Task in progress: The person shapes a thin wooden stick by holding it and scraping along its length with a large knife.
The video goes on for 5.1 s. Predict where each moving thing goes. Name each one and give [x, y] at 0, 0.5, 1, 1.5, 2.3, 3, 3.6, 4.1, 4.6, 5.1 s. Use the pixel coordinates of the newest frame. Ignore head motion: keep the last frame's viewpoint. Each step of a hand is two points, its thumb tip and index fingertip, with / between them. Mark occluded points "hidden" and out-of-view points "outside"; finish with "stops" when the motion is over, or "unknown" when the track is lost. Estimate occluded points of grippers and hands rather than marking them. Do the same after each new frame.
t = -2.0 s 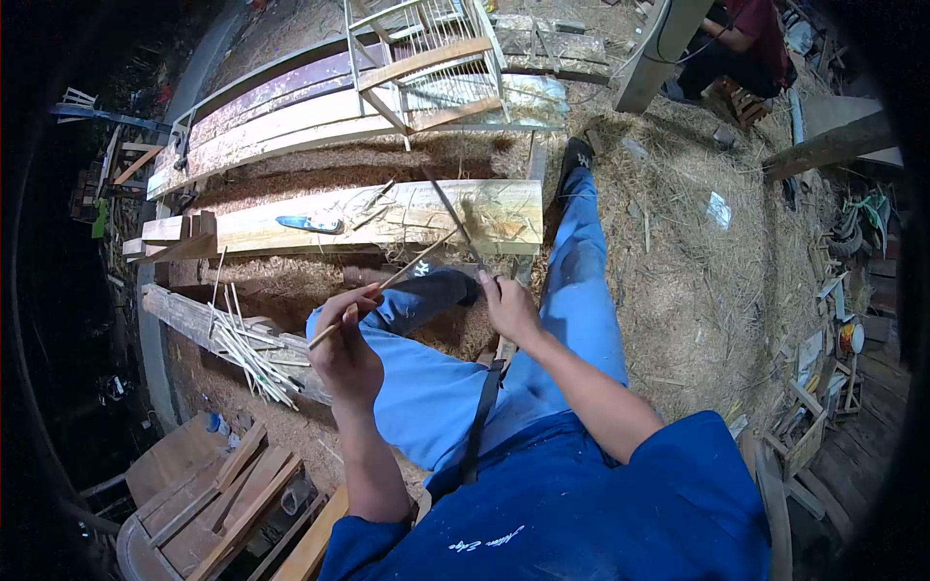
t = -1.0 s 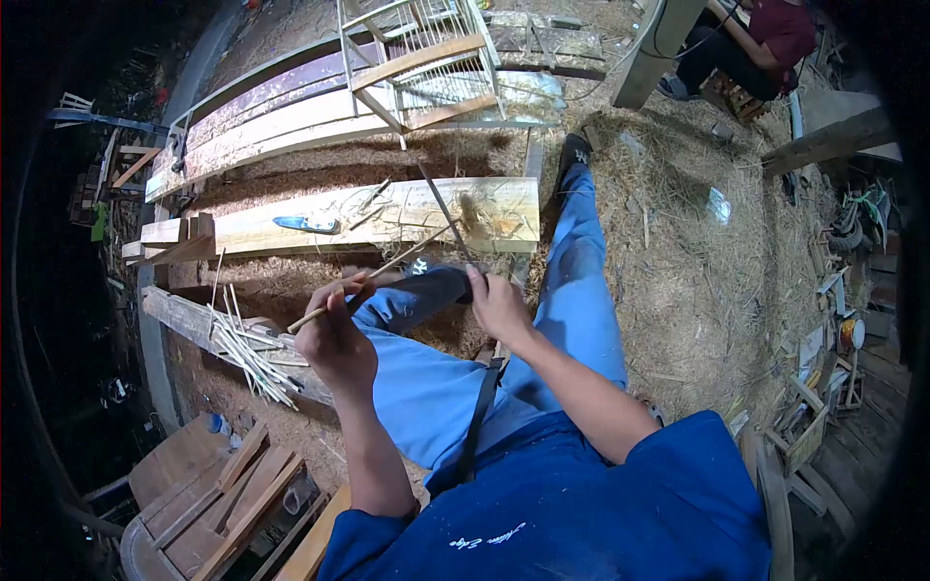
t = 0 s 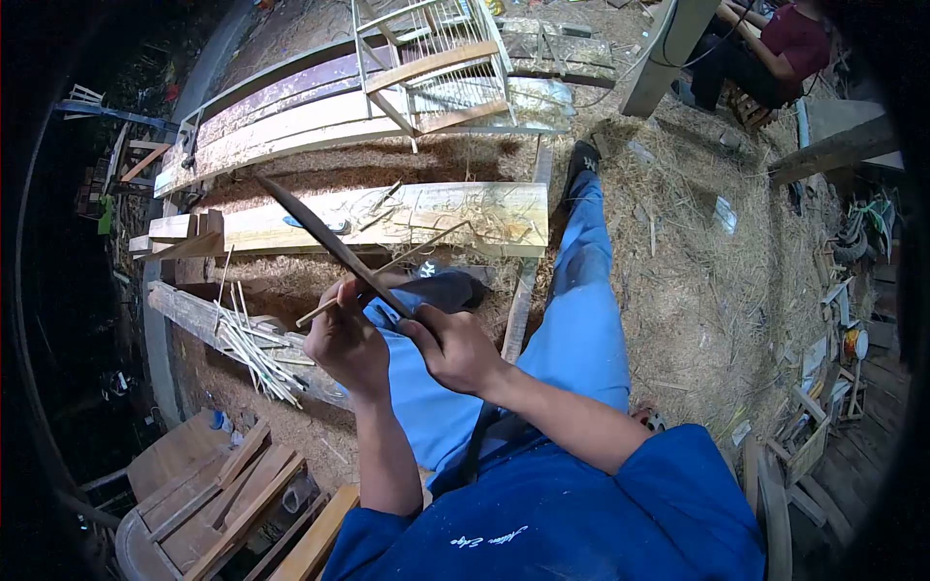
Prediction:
large knife with black handle: [363, 273] [394, 265] [408, 275] [454, 260] [417, 261] [420, 259] [458, 249] [476, 250] [457, 254] [474, 247]
right hand: [406, 316]/[423, 333] [437, 309]/[457, 332] [438, 319]/[455, 334] [463, 293]/[474, 314] [443, 296]/[461, 319] [444, 292]/[465, 317] [467, 280]/[481, 304] [481, 277]/[490, 300] [475, 281]/[486, 304] [478, 272]/[486, 293]

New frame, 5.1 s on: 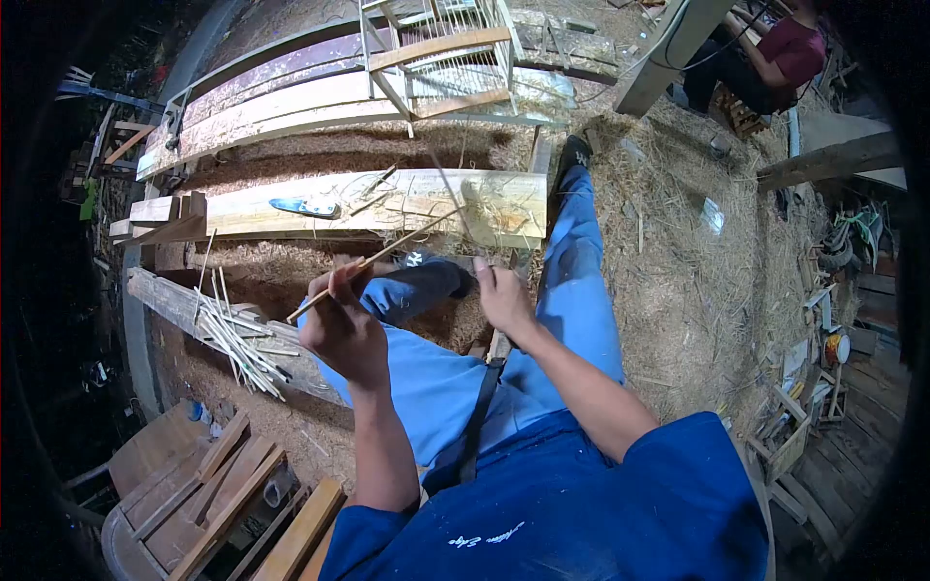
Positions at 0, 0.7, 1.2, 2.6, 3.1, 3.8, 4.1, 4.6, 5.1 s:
thin wooden stick: [372, 260] [364, 263] [366, 257] [341, 315] [341, 313] [307, 315] [335, 288] [347, 272] [352, 261]
large knife with black handle: [472, 235] [465, 237] [474, 237] [525, 228] [518, 237] [525, 232] [468, 246] [439, 265] [445, 240]
left hand: [337, 270]/[351, 272] [326, 275]/[342, 273] [320, 270]/[336, 268] [269, 336]/[285, 320] [284, 339]/[288, 324] [276, 337]/[272, 325] [319, 305]/[306, 293] [324, 287]/[321, 277] [322, 274]/[322, 264]
right hand: [477, 261]/[483, 284] [474, 268]/[485, 289] [484, 268]/[492, 291] [496, 254]/[500, 256] [493, 266]/[496, 264] [514, 260]/[508, 247] [481, 295]/[475, 264] [457, 304]/[453, 277] [458, 273]/[459, 252]

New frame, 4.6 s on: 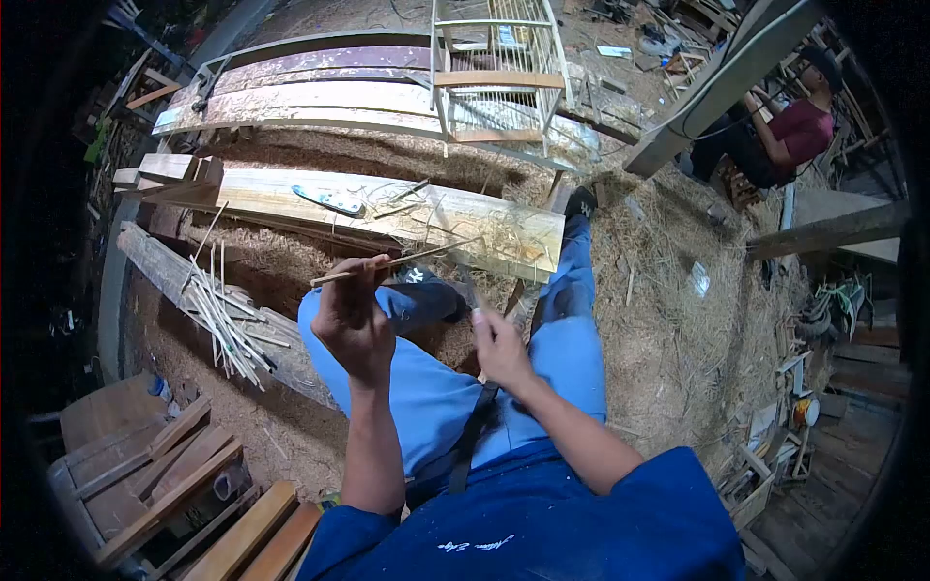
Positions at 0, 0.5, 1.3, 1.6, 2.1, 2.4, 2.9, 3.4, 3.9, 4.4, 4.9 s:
thin wooden stick: [395, 261] [404, 251] [420, 234] [419, 238] [415, 244] [409, 245] [423, 246] [416, 251] [421, 252] [415, 248] [414, 249]
large knife with black handle: [465, 279] [472, 257] [494, 252] [486, 253] [487, 249] [492, 252] [421, 242] [434, 260] [444, 256] [444, 254] [421, 255]
left hand: [369, 271]/[368, 260] [371, 258]/[373, 248] [400, 232]/[404, 226] [395, 236]/[401, 231] [391, 245]/[397, 240] [380, 247]/[382, 242] [400, 247]/[399, 245] [391, 255]/[390, 249] [396, 257]/[397, 253] [383, 255]/[382, 251] [380, 255]/[380, 258]
right hand: [477, 317]/[475, 292] [481, 289]/[481, 271] [499, 286]/[502, 274] [498, 289]/[497, 279] [497, 292]/[495, 281] [500, 290]/[495, 281] [443, 334]/[448, 274] [452, 333]/[453, 274] [458, 326]/[461, 271] [460, 327]/[457, 269] [441, 335]/[432, 281]

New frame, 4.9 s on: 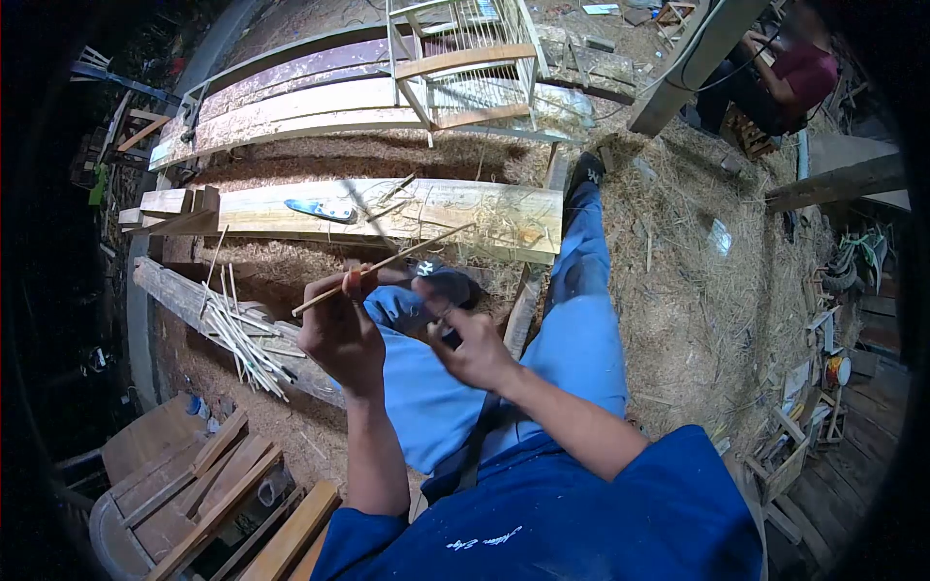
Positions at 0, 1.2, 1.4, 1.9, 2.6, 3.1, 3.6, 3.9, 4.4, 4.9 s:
thin wooden stick: [384, 263] [383, 257] [378, 258] [376, 258] [386, 252] [381, 256] [385, 262] [390, 262] [341, 261] [397, 292]
large knife with black handle: [403, 261] [427, 242] [479, 239] [435, 251] [423, 245] [475, 236] [474, 243] [479, 249] [530, 234] [528, 222]
left hand: [350, 275]/[352, 278] [352, 260]/[354, 268] [339, 260]/[346, 269] [338, 257]/[348, 274] [354, 252]/[358, 264] [351, 254]/[358, 269] [354, 262]/[362, 270] [392, 258]/[394, 261] [335, 250]/[333, 243] [423, 278]/[421, 275]
right hand: [435, 339]/[416, 287] [462, 316]/[451, 263] [489, 302]/[488, 249] [458, 312]/[447, 261] [463, 324]/[447, 272] [485, 301]/[486, 249] [491, 313]/[486, 261] [491, 312]/[489, 259] [503, 282]/[509, 286] [492, 250]/[488, 233]

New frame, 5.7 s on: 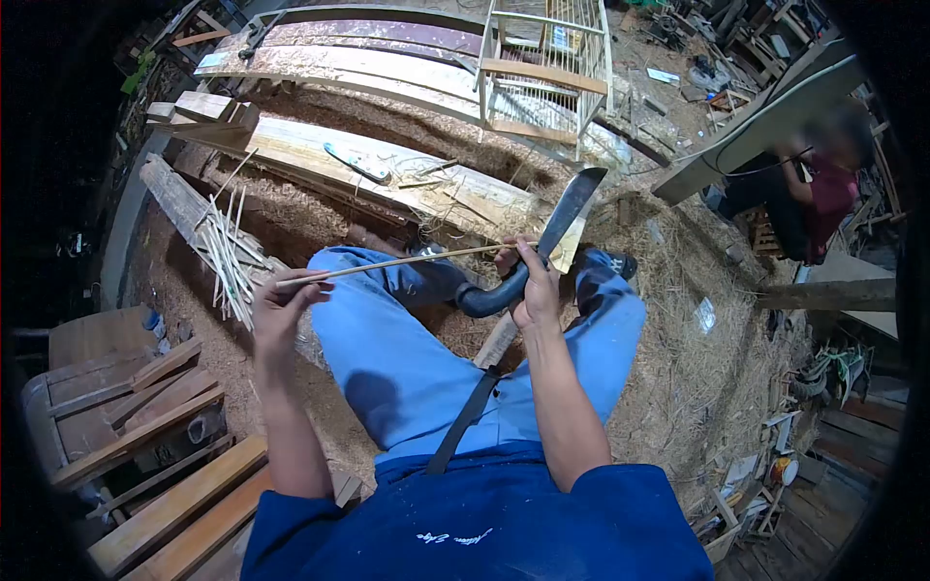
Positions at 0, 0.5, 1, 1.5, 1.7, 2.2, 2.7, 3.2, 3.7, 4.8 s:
thin wooden stick: [398, 261] [401, 228] [442, 208] [458, 215] [449, 217] [456, 210] [449, 209] [454, 207] [454, 202] [462, 206]
large knife with black handle: [543, 250] [542, 275] [477, 235] [458, 218] [497, 238] [493, 229] [508, 236] [512, 243] [508, 238] [493, 233]
left hand: [319, 287]/[322, 277] [323, 240]/[354, 233] [382, 218]/[410, 220] [389, 251]/[434, 254] [368, 251]/[419, 248] [384, 231]/[425, 243] [366, 226]/[415, 233] [374, 227]/[419, 228] [380, 222]/[422, 218] [388, 218]/[424, 244]
right hand: [524, 242]/[518, 238] [522, 279]/[527, 267] [496, 301]/[496, 268] [481, 272]/[482, 237] [501, 281]/[505, 255] [499, 273]/[498, 252] [503, 270]/[505, 253] stops

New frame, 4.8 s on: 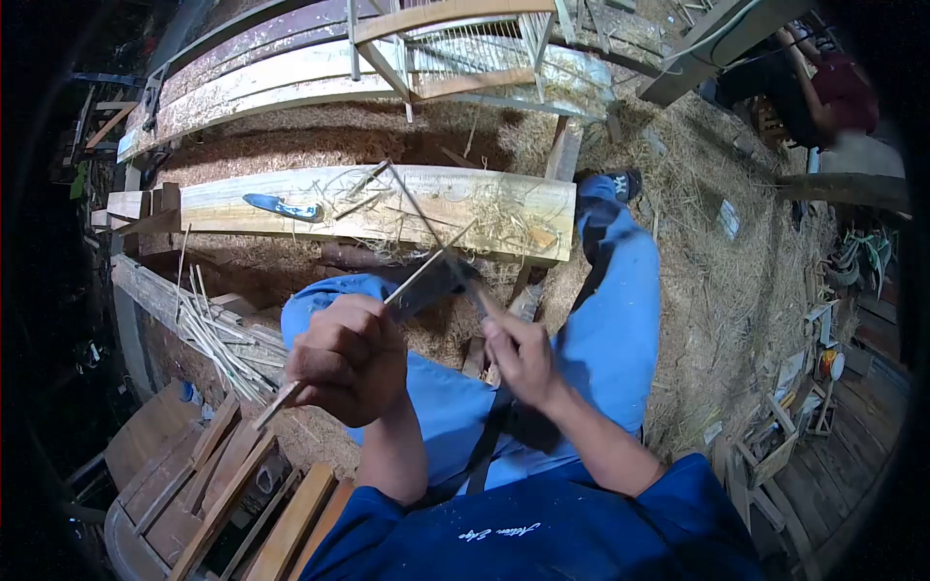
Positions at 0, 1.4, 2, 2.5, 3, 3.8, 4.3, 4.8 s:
thin wooden stick: [375, 311] [366, 314] [375, 315] [383, 310] [390, 292] [388, 300] stops
large knife with black handle: [453, 266] [455, 269] [473, 253] [487, 251] [447, 255] [485, 249] [465, 255] [458, 253]
left hand: [277, 419]/[350, 381] [264, 421]/[344, 374] [277, 430]/[361, 374] [273, 428]/[366, 370] [274, 409]/[339, 362] [280, 416]/[344, 373] [267, 411]/[326, 371] [282, 433]/[339, 376]
right hand: [485, 324]/[479, 288] [480, 332]/[474, 291] [497, 308]/[496, 272] [504, 290]/[505, 256] [484, 316]/[478, 273] [502, 304]/[498, 271] [481, 309]/[476, 272] [488, 302]/[486, 272]

